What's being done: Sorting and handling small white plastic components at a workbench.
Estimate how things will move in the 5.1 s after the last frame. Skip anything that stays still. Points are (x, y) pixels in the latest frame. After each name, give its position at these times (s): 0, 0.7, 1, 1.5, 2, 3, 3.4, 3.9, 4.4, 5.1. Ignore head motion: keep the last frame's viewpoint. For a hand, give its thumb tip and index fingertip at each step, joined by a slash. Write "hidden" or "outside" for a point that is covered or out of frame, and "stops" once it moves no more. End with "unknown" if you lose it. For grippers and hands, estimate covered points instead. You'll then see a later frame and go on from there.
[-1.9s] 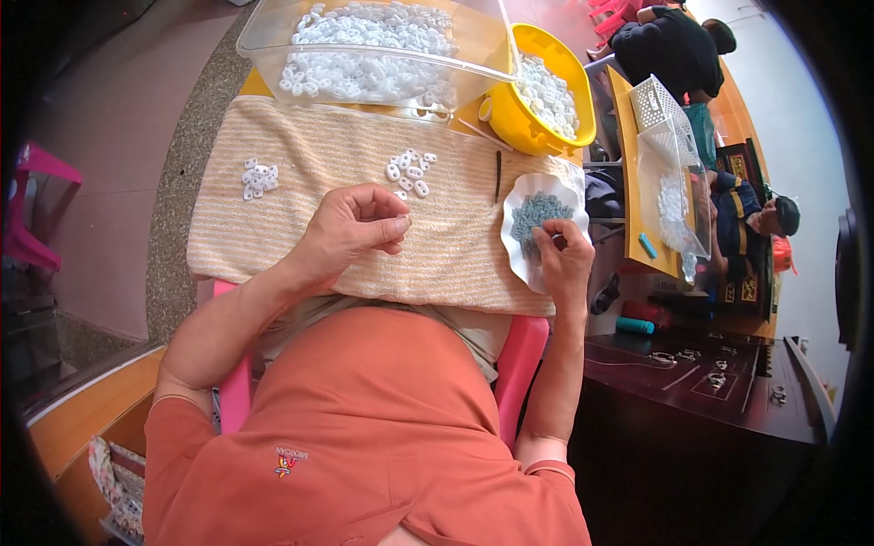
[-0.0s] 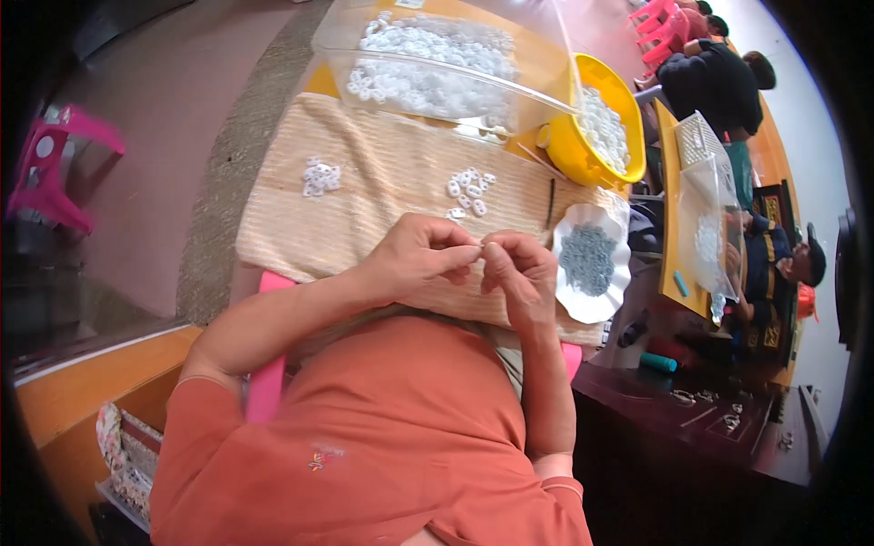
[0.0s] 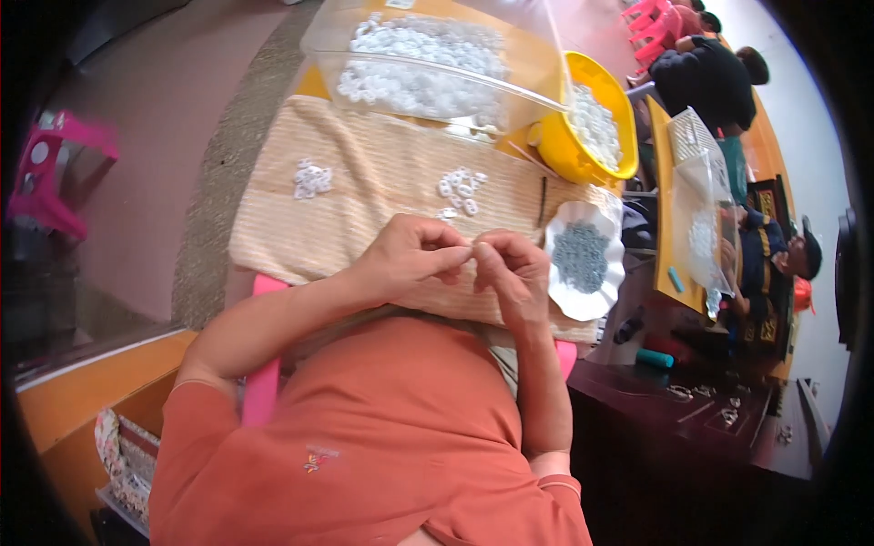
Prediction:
left hand: (467, 254)/(468, 261) (458, 259)/(453, 260) (456, 261)/(455, 261) (458, 251)/(459, 255) (456, 235)/(459, 243) (466, 254)/(468, 259) (463, 251)/(466, 255) (460, 247)/(469, 247) (455, 243)/(464, 236) (455, 245)/(462, 239)
right hand: (480, 247)/(476, 248) (467, 253)/(464, 254) (467, 253)/(465, 256) (468, 249)/(467, 251) (516, 230)/(518, 229) (476, 258)/(473, 250) (474, 257)/(472, 248) (478, 252)/(474, 246) (475, 251)/(469, 246) (475, 252)/(467, 249)

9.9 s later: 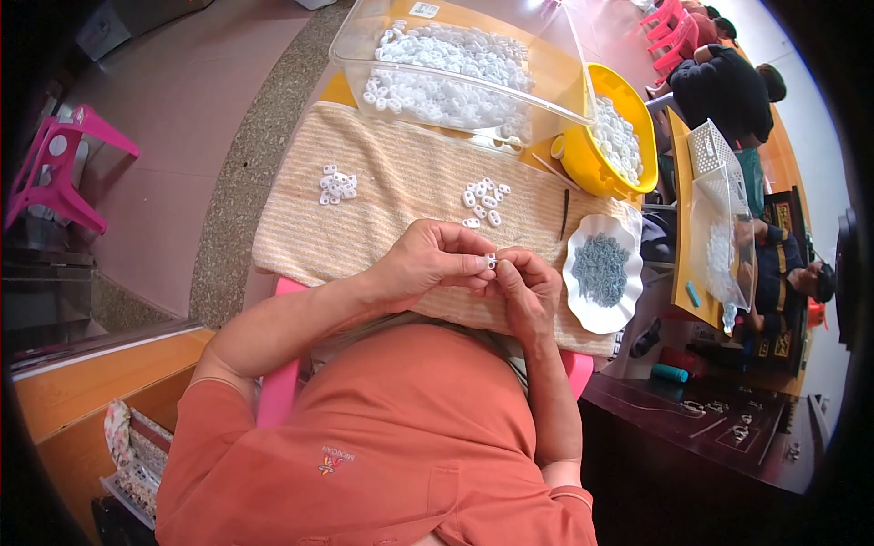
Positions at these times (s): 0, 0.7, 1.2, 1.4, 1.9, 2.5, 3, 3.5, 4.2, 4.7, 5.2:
right hand: (503, 260)/(492, 259) (498, 264)/(490, 264) (498, 266)/(490, 261) (499, 264)/(492, 256) (502, 265)/(499, 249) (497, 268)/(496, 255) (494, 271)/(495, 260) (515, 241)/(516, 229) (498, 225)/(507, 219) (518, 222)/(512, 209) (515, 229)/(508, 214)

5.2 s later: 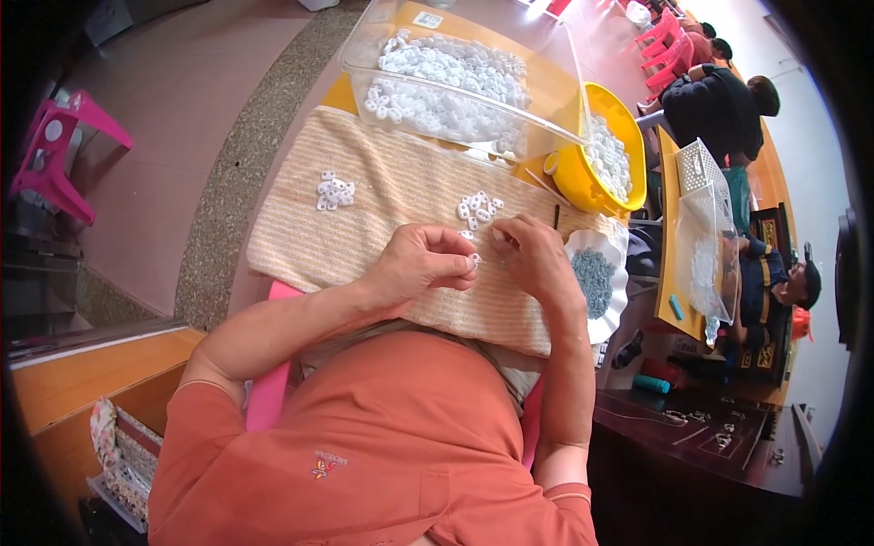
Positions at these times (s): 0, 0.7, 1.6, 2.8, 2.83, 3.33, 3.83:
right hand: (506, 241)/(501, 227) (494, 269)/(499, 246) (486, 276)/(490, 250) (486, 277)/(489, 253) stops

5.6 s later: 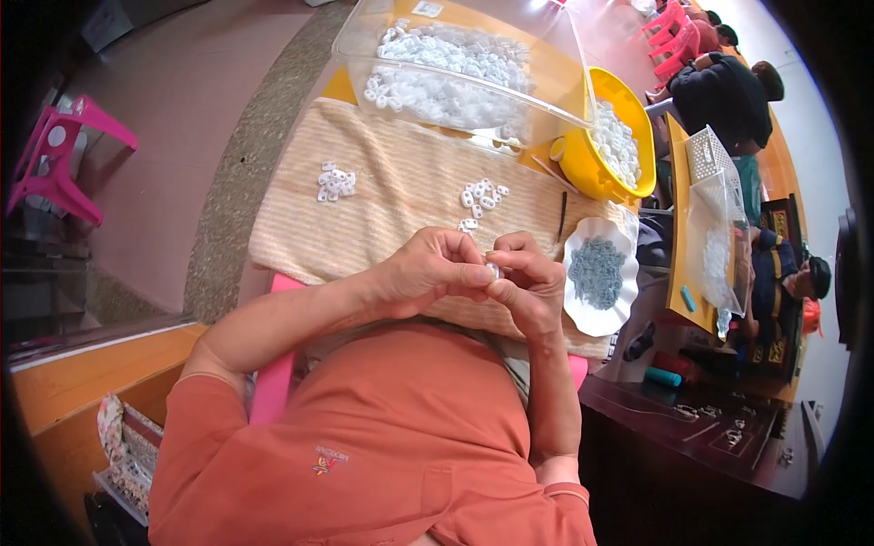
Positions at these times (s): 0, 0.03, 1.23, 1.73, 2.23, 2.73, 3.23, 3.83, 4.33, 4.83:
small white plastic shell: (492, 270) (494, 270) (611, 212) (641, 207) hidden hidden hidden hidden hidden hidden
white oval plastic cover: (494, 272) (496, 271) (611, 212) (641, 207) hidden hidden hidden hidden hidden hidden
left hand: (483, 269)/(480, 269) (483, 268)/(480, 269) (478, 241)/(478, 249) (472, 236)/(472, 241) (461, 215)/(463, 221) (441, 186)/(440, 192) (445, 190)/(445, 195) (456, 205)/(453, 209) (459, 211)/(454, 216) (464, 235)/(462, 221)
right hand: (487, 289)/(493, 255) (487, 289)/(493, 255) (608, 226)/(618, 207) (635, 210)/(645, 202) (653, 161)/(665, 152) (508, 212)/(508, 201) (521, 241)/(520, 228) (523, 246)/(522, 241) (523, 246)/(518, 238) (516, 252)/(519, 245)

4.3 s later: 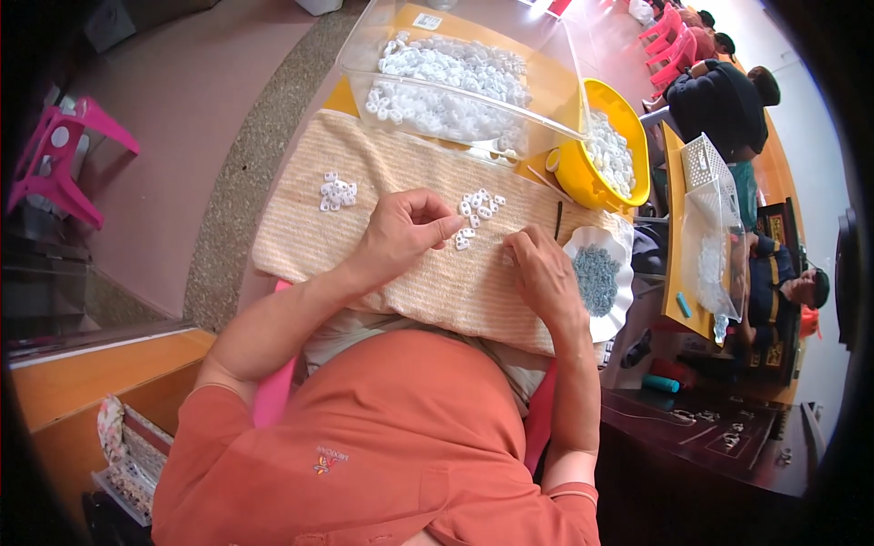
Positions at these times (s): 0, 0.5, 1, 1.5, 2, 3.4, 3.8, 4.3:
small white plastic shell: (467, 233) (467, 233) (471, 235) (475, 230) (474, 235) (474, 246) (480, 255) (489, 267)
left hand: (459, 222)/(454, 227) (463, 245)/(462, 232) (467, 240)/(463, 233) (472, 235)/(470, 232) (469, 234)/(475, 228) (468, 247)/(473, 242) (472, 256)/(476, 249) (477, 262)/(482, 256)
right hand: (521, 256)/(516, 248) (514, 262)/(517, 255) (510, 265)/(512, 258) (509, 256)/(514, 253) (505, 257)/(508, 253) (503, 255)/(504, 253) (501, 259)/(498, 262) (495, 269)/(496, 265)

